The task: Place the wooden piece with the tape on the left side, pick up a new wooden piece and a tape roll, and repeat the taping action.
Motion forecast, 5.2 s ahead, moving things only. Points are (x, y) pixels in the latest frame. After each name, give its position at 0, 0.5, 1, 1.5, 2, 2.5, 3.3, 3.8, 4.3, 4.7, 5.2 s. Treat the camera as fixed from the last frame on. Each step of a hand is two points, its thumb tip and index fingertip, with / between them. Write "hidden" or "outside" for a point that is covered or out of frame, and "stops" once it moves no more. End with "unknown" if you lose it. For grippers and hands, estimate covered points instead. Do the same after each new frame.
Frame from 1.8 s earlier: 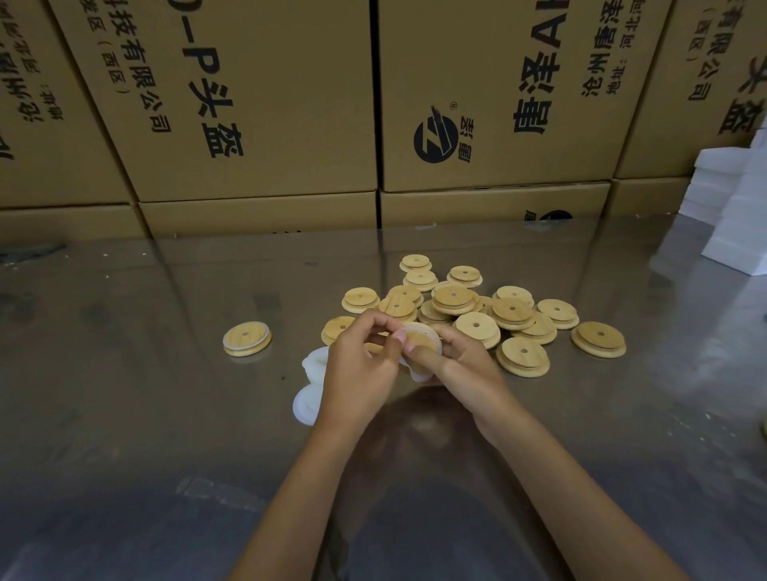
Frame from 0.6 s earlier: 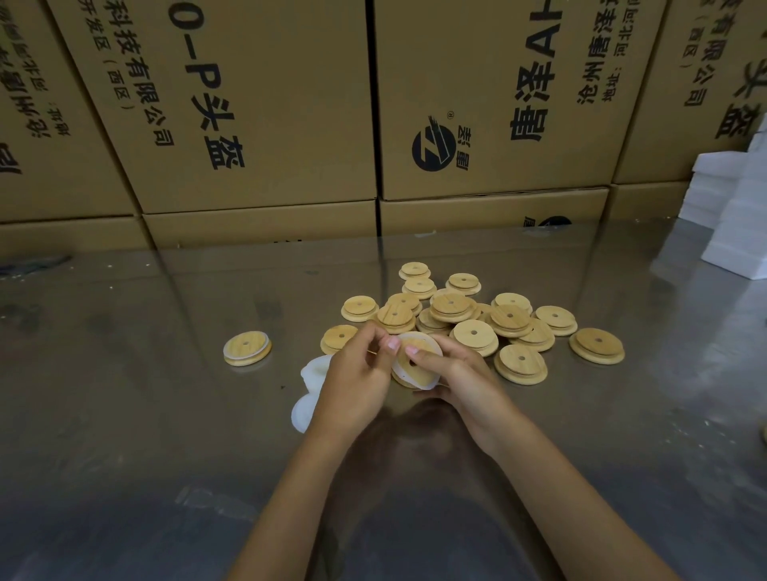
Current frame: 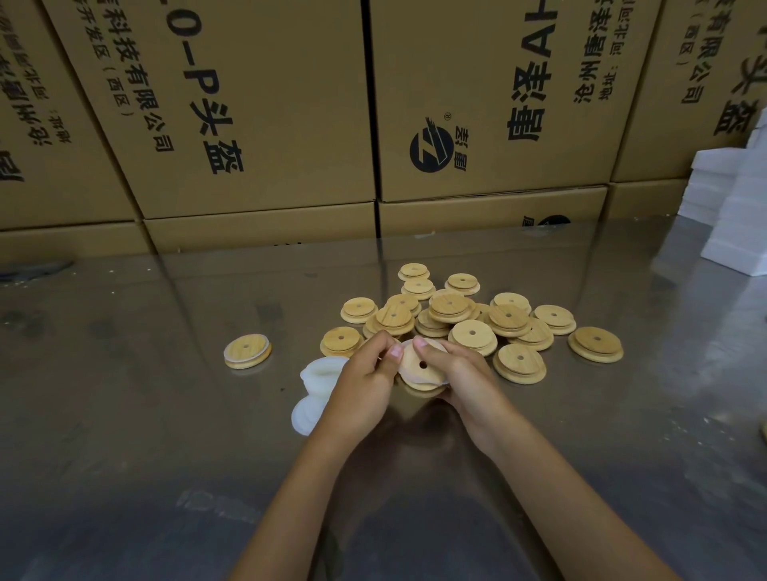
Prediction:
round wooden lid with hole: (423, 365) (442, 352) (437, 337) (431, 349) (445, 348) (437, 344) (427, 345) (415, 346) (405, 334) (397, 329) (245, 332)
translucent white ring: (423, 363) (440, 351) (436, 337) (430, 349) (442, 351) (435, 345) (427, 346) (415, 347) (405, 336) (397, 330) (246, 335)
left hand: (398, 346)/(395, 367) (415, 343)/(410, 365) (416, 342)/(421, 361) (400, 347)/(398, 366) (415, 351)/(415, 369) (407, 343)/(410, 362) (404, 344)/(402, 345) (438, 373)/(411, 325) (425, 355)/(400, 317) (415, 347)/(389, 312) (268, 334)/(221, 325)
right hand: (414, 341)/(397, 346) (434, 323)/(418, 332) (437, 319)/(422, 320) (425, 333)/(413, 335) (441, 328)/(431, 329) (432, 323)/(418, 323) (428, 329)/(418, 334) (417, 343)/(412, 336) (428, 333)/(407, 326) (426, 329)/(404, 324) (433, 329)/(408, 330)

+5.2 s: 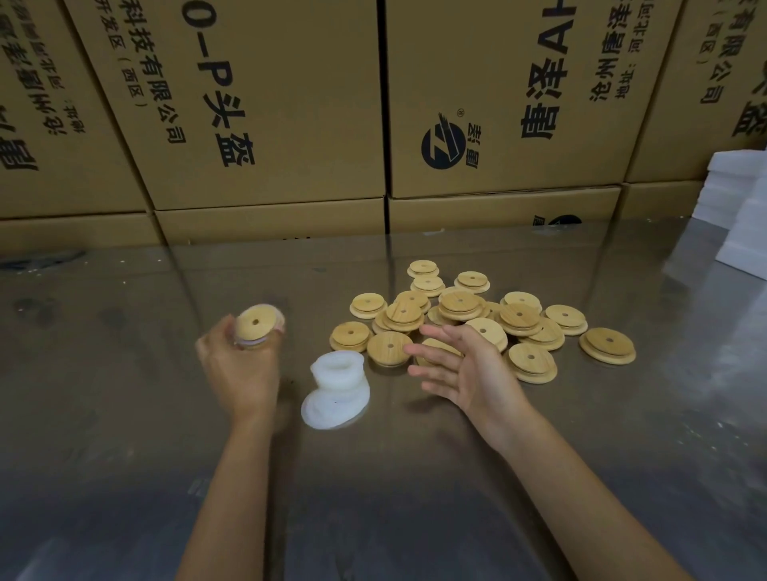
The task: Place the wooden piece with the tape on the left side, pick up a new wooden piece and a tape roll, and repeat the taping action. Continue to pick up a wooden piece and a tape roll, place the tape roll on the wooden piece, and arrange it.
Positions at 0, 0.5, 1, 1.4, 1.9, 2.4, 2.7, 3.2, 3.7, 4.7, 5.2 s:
round wooden lid with dark stain: (389, 349) (389, 349) (389, 349) (404, 358) (405, 337) (439, 349) (437, 350) (434, 352) (429, 339) (404, 339) (426, 336)
translucent white ring: hidden hidden hidden hidden hidden hidden (340, 360) (333, 356) (384, 335) (411, 347) (419, 341)
left hand: (279, 326)/(233, 317) (263, 351)/(252, 344) (393, 352)/(386, 345) (411, 360)/(394, 347) (380, 333)/(390, 340) (337, 333)/(347, 329) (317, 356)/(325, 367) (308, 348)/(322, 338) (364, 320)/(373, 315) (387, 330)/(400, 322) (393, 334)/(395, 324)
right hand: (445, 326)/(419, 326) (436, 336)/(411, 342) (445, 346)/(426, 347) (449, 349)/(426, 347) (430, 335)/(425, 348) (433, 335)/(429, 341) (433, 336)/(431, 342) (430, 338)/(431, 342) (431, 334)/(421, 335) (416, 335)/(400, 331) (431, 326)/(409, 324)

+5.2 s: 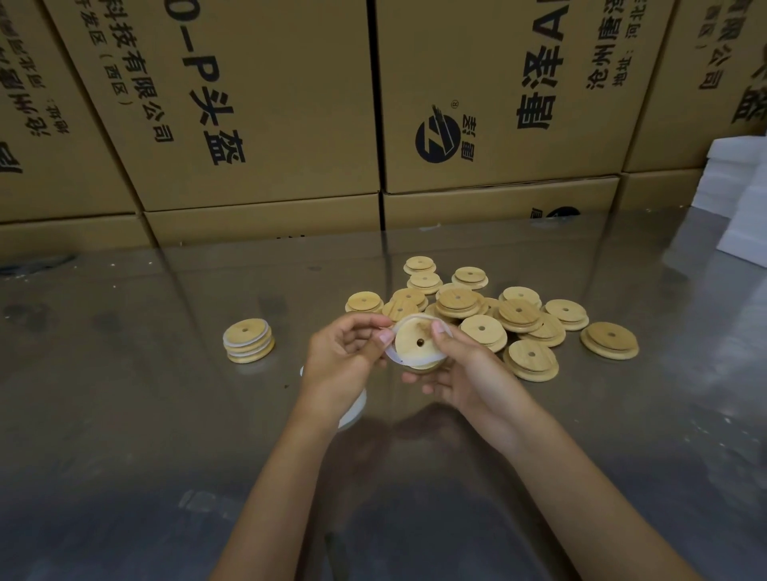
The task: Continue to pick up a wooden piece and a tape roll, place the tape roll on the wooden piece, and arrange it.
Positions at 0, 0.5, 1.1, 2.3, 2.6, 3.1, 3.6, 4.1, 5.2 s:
round wooden lid with dark stain: (419, 343) (435, 335) (430, 328) (442, 344) (448, 341) (451, 337) (430, 335) (426, 339) (425, 329)
translucent white ring: (416, 341) (431, 336) (429, 328) (438, 348) (445, 343) (450, 338) (430, 335) (426, 339) (425, 330)
left hand: (388, 335)/(390, 324) (404, 339)/(405, 333) (402, 331)/(402, 336) (415, 334)/(413, 347) (421, 334)/(417, 349) (431, 341)/(431, 365) (400, 334)/(407, 342) (406, 342)/(414, 315) (408, 332)/(397, 336)
right hand: (428, 325)/(405, 324) (446, 315)/(420, 315) (428, 327)/(419, 313) (441, 327)/(424, 325) (445, 323)/(429, 321) (449, 320)/(434, 315) (431, 325)/(425, 328) (420, 336)/(414, 337) (417, 331)/(407, 328)

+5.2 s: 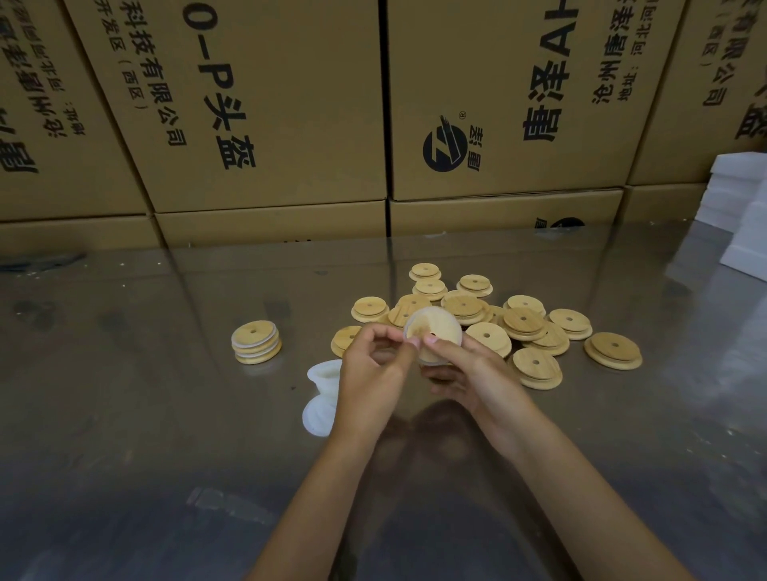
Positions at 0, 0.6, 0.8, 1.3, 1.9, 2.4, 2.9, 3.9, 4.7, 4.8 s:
round wooden lid with dark stain: (433, 334) (248, 334) (246, 337) (254, 328) stops
translucent white ring: (433, 335) (250, 335) (246, 338) (254, 330) stops
round wooden lid with hole: hidden hidden hidden (438, 350) (438, 361) (430, 367) (418, 345) (440, 348) (432, 351) (427, 353)
translucent white ring: hidden hidden hidden hidden hidden hidden hidden (341, 369) (367, 343) (407, 356)
left hand: (416, 337)/(405, 341) (257, 340)/(237, 345) (249, 349)/(237, 348) (257, 350)/(250, 338) (422, 366)/(440, 352) (423, 379)/(429, 355) (408, 349)/(412, 338) (328, 360)/(333, 365) (364, 326)/(367, 319) (400, 336)/(402, 327)
right hand: (425, 337)/(414, 333) (418, 347)/(408, 351) (419, 348)/(409, 353) (426, 353)/(414, 357) (436, 379)/(434, 362) (428, 383)/(426, 356) (412, 363)/(426, 326) (434, 353)/(438, 340) (435, 351)/(429, 344) (436, 351)/(422, 347)

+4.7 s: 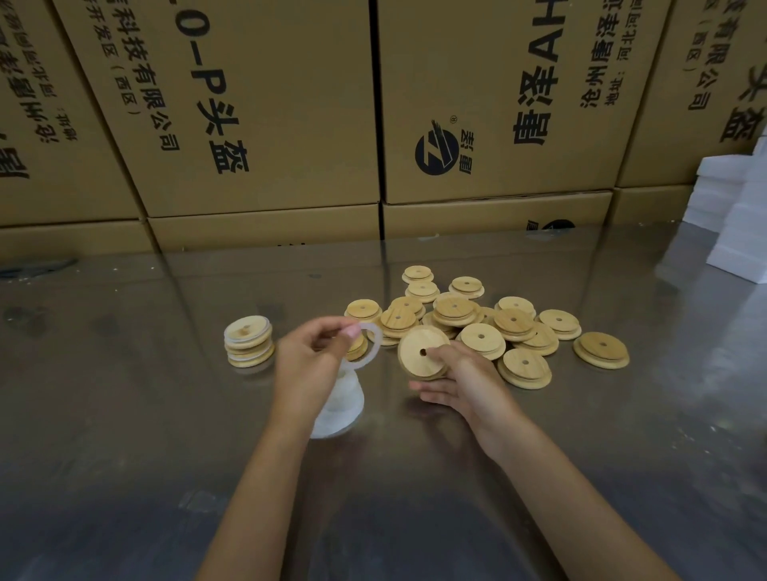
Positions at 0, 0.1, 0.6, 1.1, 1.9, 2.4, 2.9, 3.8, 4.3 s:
round wooden lid with hole: (423, 352) (417, 354) (409, 364) (407, 362) (416, 353) (411, 351) (411, 361) (419, 354) (427, 353)
translucent white ring: (358, 345) (397, 358) (402, 362) (407, 360) (415, 353) (411, 348) (412, 360) (418, 357) (426, 356)
left hand: (355, 329)/(358, 322) (391, 338)/(392, 329) (398, 341)/(394, 341) (385, 342)/(401, 332) (390, 345)/(396, 329) (387, 345)/(393, 328) (397, 343)/(398, 333) (398, 344)/(396, 347) (407, 350)/(402, 355)
right hand: (426, 352)/(420, 345) (427, 352)/(413, 349) (424, 352)/(399, 362) (411, 340)/(394, 344) (430, 331)/(406, 333) (422, 331)/(402, 334) (406, 369)/(403, 347) (422, 341)/(409, 335) (429, 339)/(416, 335)

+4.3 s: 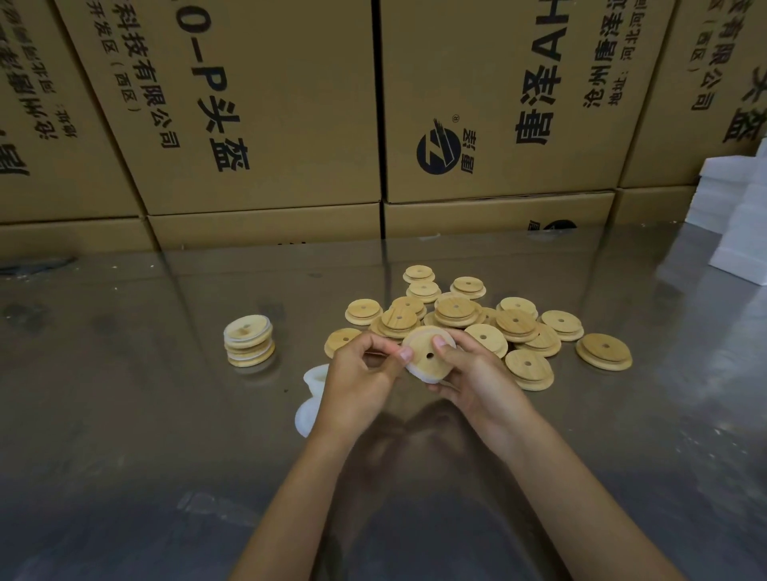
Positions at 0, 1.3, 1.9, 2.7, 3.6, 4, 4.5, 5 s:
round wooden lid with hole: (429, 353) (438, 356) (449, 354) (440, 351) (414, 350) (397, 337) (291, 346) (268, 360)
translucent white ring: (428, 357) (435, 358) (447, 357) (439, 353) (414, 351) (397, 340) (291, 349) (268, 362)
left hand: (409, 350)/(403, 356) (401, 350)/(404, 362) (419, 359)/(420, 374) (412, 348)/(410, 361) (414, 356)/(402, 330) (417, 359)/(387, 314) (305, 345)/(281, 329) (276, 365)/(244, 353)
right hand: (431, 340)/(417, 335) (435, 337)/(416, 339) (445, 336)/(428, 337) (437, 330)/(421, 331) (427, 337)/(421, 367) (422, 344)/(404, 357) (422, 346)/(405, 360) (423, 352)/(408, 364)

